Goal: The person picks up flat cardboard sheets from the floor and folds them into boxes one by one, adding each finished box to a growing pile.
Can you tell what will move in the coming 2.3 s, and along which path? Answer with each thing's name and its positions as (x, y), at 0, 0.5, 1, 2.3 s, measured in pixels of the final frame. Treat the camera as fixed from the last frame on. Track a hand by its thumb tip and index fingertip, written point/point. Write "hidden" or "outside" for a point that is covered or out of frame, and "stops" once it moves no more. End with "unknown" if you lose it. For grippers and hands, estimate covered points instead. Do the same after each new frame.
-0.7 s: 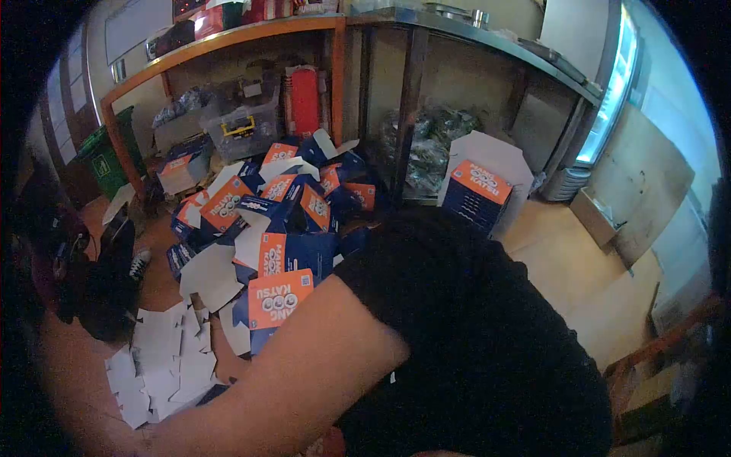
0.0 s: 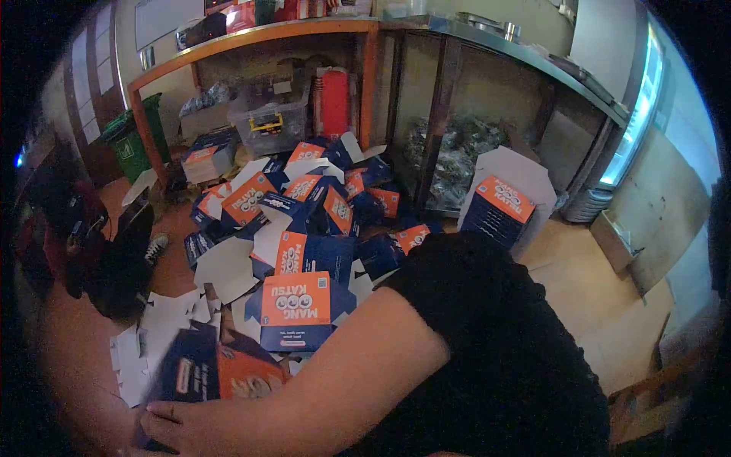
navy and orange cardboard box sheet: (212, 375) (186, 389) (284, 414) (401, 383)
left hand: (229, 289)/(226, 290) (209, 304)/(211, 301) (234, 437)/(240, 410) (387, 394)/(384, 387)
right hand: outside outside outside (409, 380)/(400, 365)

